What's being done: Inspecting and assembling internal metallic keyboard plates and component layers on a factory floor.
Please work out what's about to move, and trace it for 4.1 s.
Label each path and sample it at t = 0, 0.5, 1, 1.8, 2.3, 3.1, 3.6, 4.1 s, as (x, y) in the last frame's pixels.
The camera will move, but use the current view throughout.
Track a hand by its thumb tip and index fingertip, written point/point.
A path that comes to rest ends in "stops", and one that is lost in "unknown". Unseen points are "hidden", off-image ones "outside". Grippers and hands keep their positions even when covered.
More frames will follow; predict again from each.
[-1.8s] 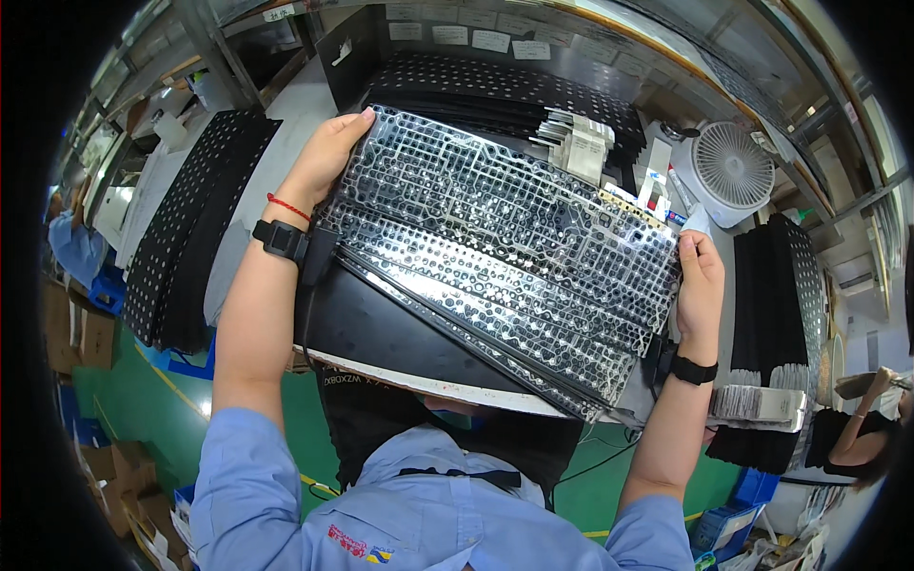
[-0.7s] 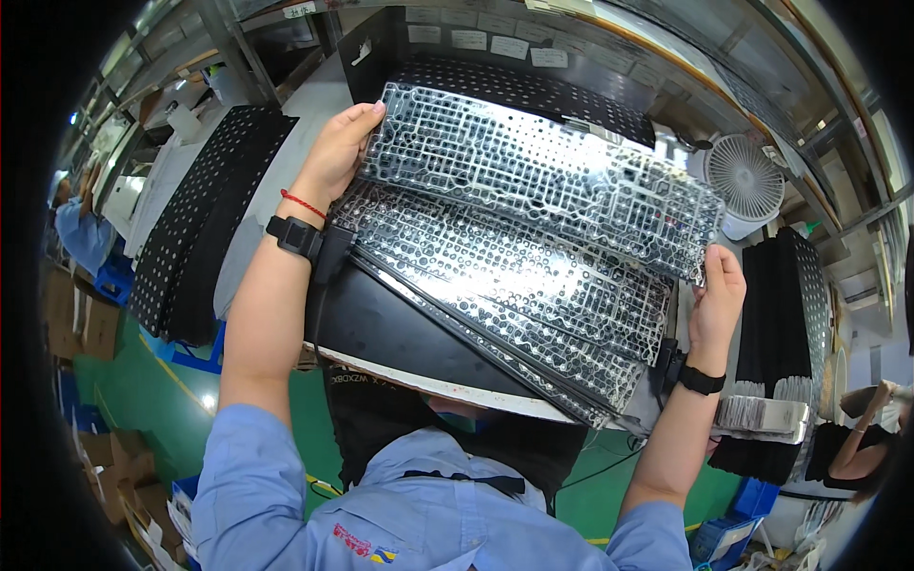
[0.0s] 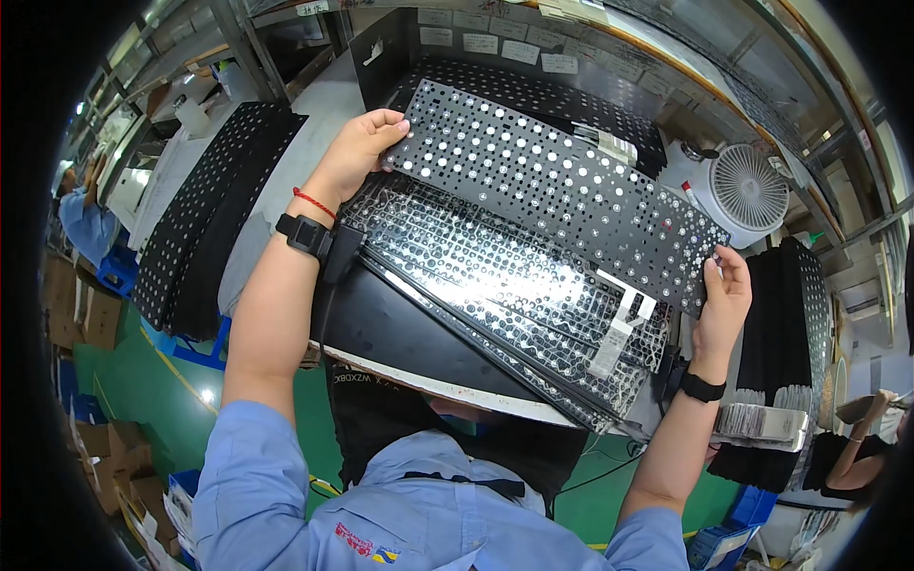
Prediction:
keyboard membrane sheet with black backing: (557, 188) (538, 93) stops
keyboard membrane sheet with black backing: (507, 263) (507, 263) (516, 255) (541, 224) (540, 222) (547, 185) (552, 189) (544, 198)
left hand: (406, 123)/(413, 124) (367, 100)/(380, 99) (371, 92)/(375, 91) (371, 92)/(384, 90) (410, 124)/(421, 138) (395, 108)/(406, 121) (399, 113)/(397, 94) (492, 251)/(527, 215)
right hand: (711, 262)/(719, 246) (712, 257)/(707, 247) (665, 273)/(665, 279) (688, 261)/(686, 263) (695, 258)/(691, 258) (709, 256)/(698, 261) (708, 258)/(707, 243) (706, 261)/(705, 245)

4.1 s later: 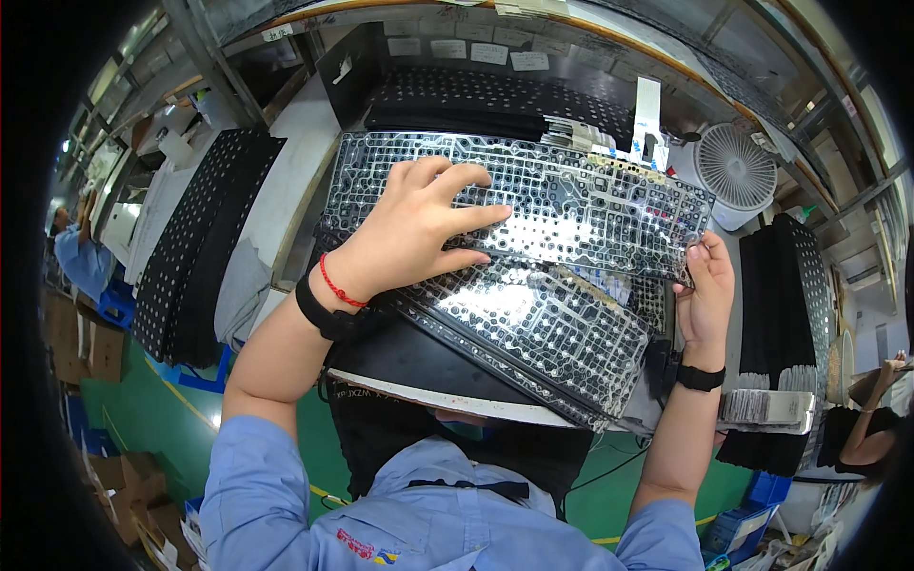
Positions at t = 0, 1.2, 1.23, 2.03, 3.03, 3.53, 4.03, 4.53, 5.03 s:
keyboard membrane sheet with black backing: (521, 198) (538, 182) (538, 182) (550, 164) (532, 168) (505, 93) stops
keyboard membrane sheet with black backing: (493, 300) (493, 300) (493, 300) (493, 300) (493, 300) (490, 290) (515, 245) (521, 208) (531, 185)
left hand: (472, 258)/(503, 218) (371, 122)/(386, 126) (371, 122)/(387, 128) (353, 120)/(366, 131) (359, 125)/(367, 130) (380, 152)/(388, 141) (372, 133)/(384, 137) (377, 134)/(387, 140) (370, 129)/(380, 136)
right hand: (695, 247)/(693, 230) (704, 244)/(702, 228) (704, 244)/(702, 229) (714, 243)/(702, 244) (706, 244)/(708, 233) (626, 338)/(642, 307) (675, 253)/(673, 250) (694, 240)/(685, 237) (701, 240)/(690, 243)

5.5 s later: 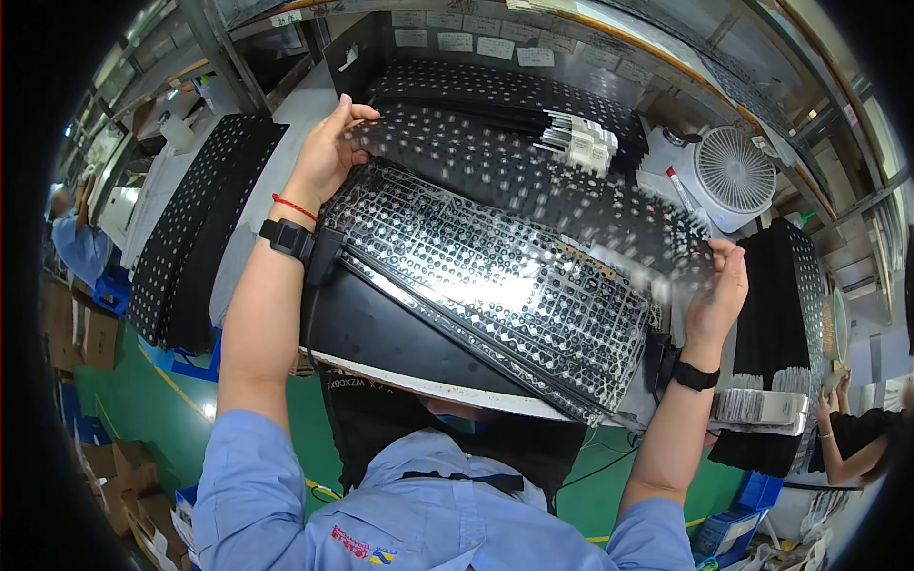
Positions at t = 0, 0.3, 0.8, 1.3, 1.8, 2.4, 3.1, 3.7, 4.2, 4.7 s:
keyboard membrane sheet with black backing: (534, 186) (542, 181) (511, 86) (511, 86) (511, 86) (511, 86) (511, 86) (511, 86) (511, 86) hidden
keyboard membrane sheet with black backing: (493, 278) (493, 278) (493, 278) (498, 265) (517, 234) (536, 210) (535, 187) (538, 166) (541, 175) (512, 88)
left hand: (351, 100)/(376, 113) (377, 123)/(388, 122) (342, 103)/(356, 95) (355, 112)/(370, 110) (391, 147)/(400, 141) (384, 129)/(396, 135) (380, 119)/(389, 127) (355, 106)/(366, 118) (377, 122)/(385, 122) (345, 105)/(358, 100)
right hand: (726, 244)/(713, 240) (698, 245)/(704, 235) (687, 248)/(685, 238) (642, 276)/(643, 263) (686, 245)/(683, 234) (714, 239)/(692, 232) (700, 240)/(687, 242) (718, 245)/(703, 245) (694, 248)/(700, 235) (680, 244)/(675, 240)

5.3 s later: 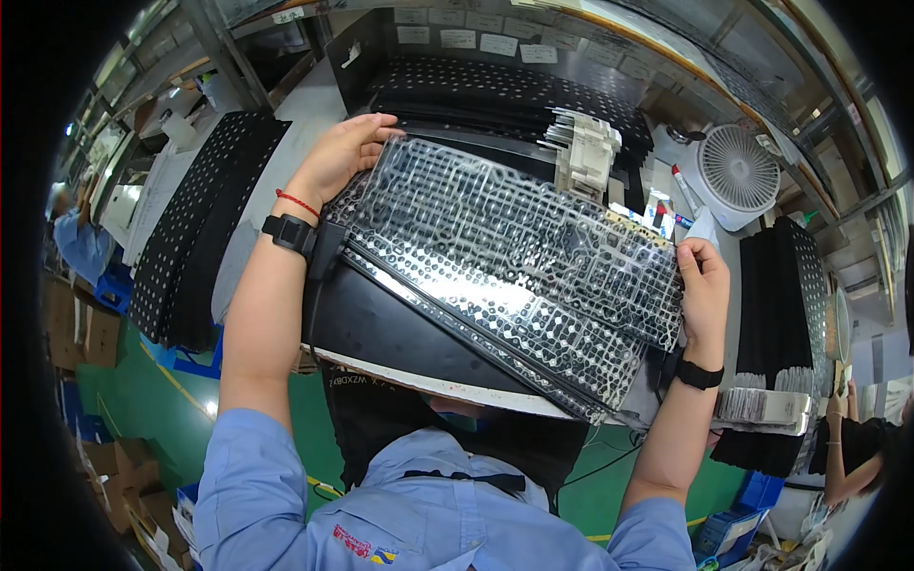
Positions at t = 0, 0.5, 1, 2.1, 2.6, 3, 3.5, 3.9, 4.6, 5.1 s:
keyboard membrane sheet with black backing: (523, 233) (532, 181) (532, 181) (545, 170) (515, 80) stops
keyboard membrane sheet with black backing: hidden (493, 286) (493, 286) (493, 286) (493, 286) (493, 282) (498, 270) (511, 245) (536, 166) (538, 168)
left hand: (380, 116)/(398, 121) (379, 117)/(390, 126) (378, 115)/(387, 125) (380, 119)/(386, 121) (346, 98)/(361, 96) (361, 108)/(377, 107) (363, 109)/(379, 109) (364, 109)/(380, 109) (374, 111)/(386, 120) (373, 114)/(384, 119)
right hand: (680, 247)/(676, 251) (695, 240)/(685, 243) (700, 238)/(688, 245) (702, 245)/(708, 233) (666, 260)/(670, 256) (622, 324)/(637, 301) (637, 284)/(643, 282) (668, 252)/(663, 255) (700, 240)/(688, 242) (706, 239)/(694, 243)

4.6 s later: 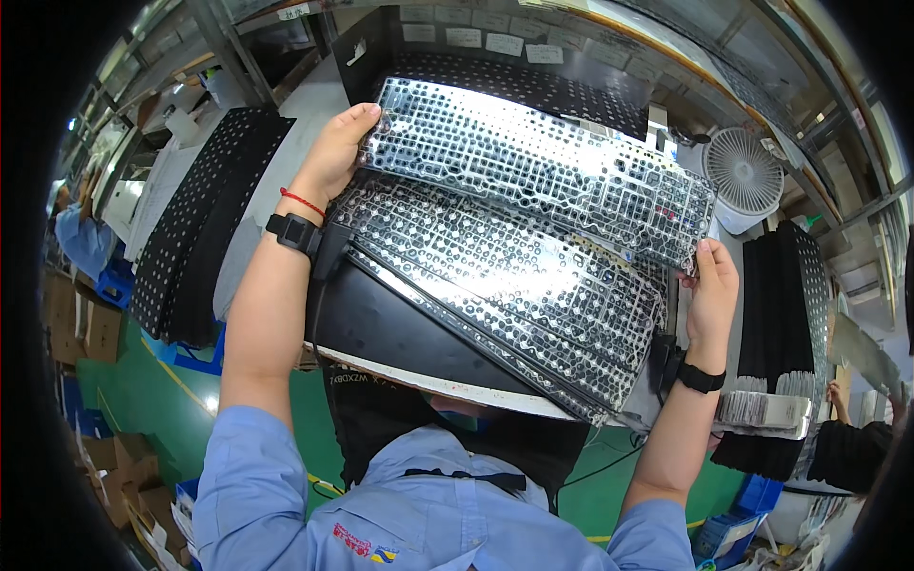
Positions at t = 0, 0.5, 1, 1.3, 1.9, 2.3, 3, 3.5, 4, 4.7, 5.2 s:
keyboard membrane sheet with black backing: (540, 166) (542, 167) (558, 152) (540, 185) (541, 169) (518, 82) stops
keyboard membrane sheet with black backing: (497, 268) (497, 268) (497, 268) (497, 268) (497, 268) (497, 268) (514, 246) (505, 239) (510, 222) (539, 178) (549, 157)
left hand: (377, 109)/(390, 118) (377, 112)/(387, 117) (366, 106)/(379, 117) (363, 99)/(381, 106) (370, 110)/(379, 111) (350, 99)/(364, 93) (385, 122)/(395, 122) (389, 130)/(395, 134) (385, 115)/(394, 124) (373, 110)/(384, 117) (360, 101)/(375, 114)
right hand: (704, 242)/(691, 244) (709, 242)/(698, 245) (720, 246)/(709, 245) (720, 244)/(714, 243) (707, 245)/(708, 238) (672, 253)/(672, 253) (674, 253)/(668, 255) (656, 272)/(660, 245) (662, 262)/(659, 258) (702, 241)/(688, 246) (723, 243)/(704, 244)

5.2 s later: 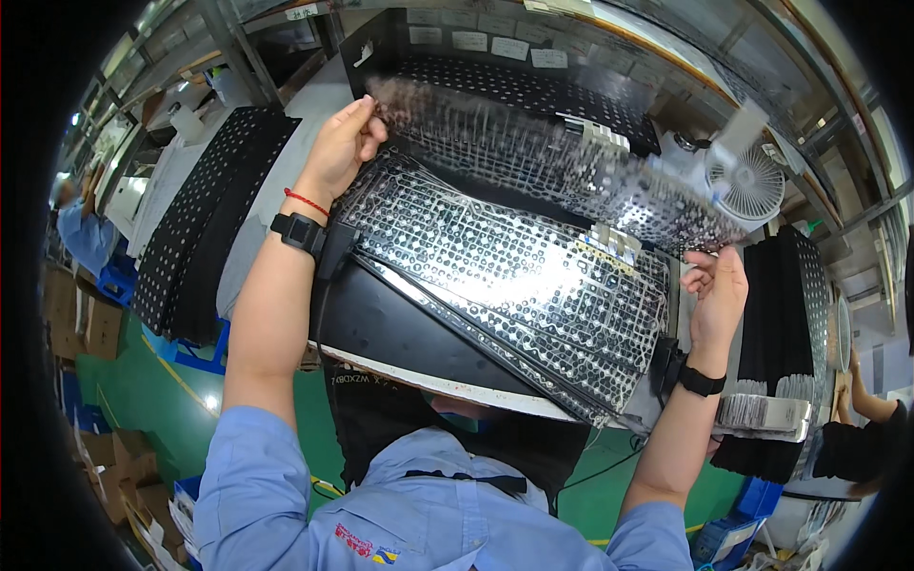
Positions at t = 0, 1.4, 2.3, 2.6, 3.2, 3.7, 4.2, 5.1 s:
keyboard membrane sheet with black backing: (554, 161) (527, 87) (527, 87) (527, 87) (527, 87) (527, 87) (527, 87) hidden
keyboard membrane sheet with black backing: (504, 268) (503, 270) (520, 226) (531, 216) (540, 178) (543, 180) (562, 163) (526, 91)
left hand: (368, 102)/(383, 115) (367, 106)/(381, 104) (399, 124)/(410, 135) (394, 121)/(406, 127) (385, 111)/(396, 119) (385, 111)/(395, 121) (361, 99)/(380, 107) (357, 101)/(369, 95)
right hand: (725, 248)/(706, 248) (648, 280)/(651, 279) (681, 256)/(673, 253) (688, 252)/(679, 253) (701, 248)/(690, 253) (706, 246)/(695, 253) (728, 250)/(715, 250) (711, 248)/(706, 239)

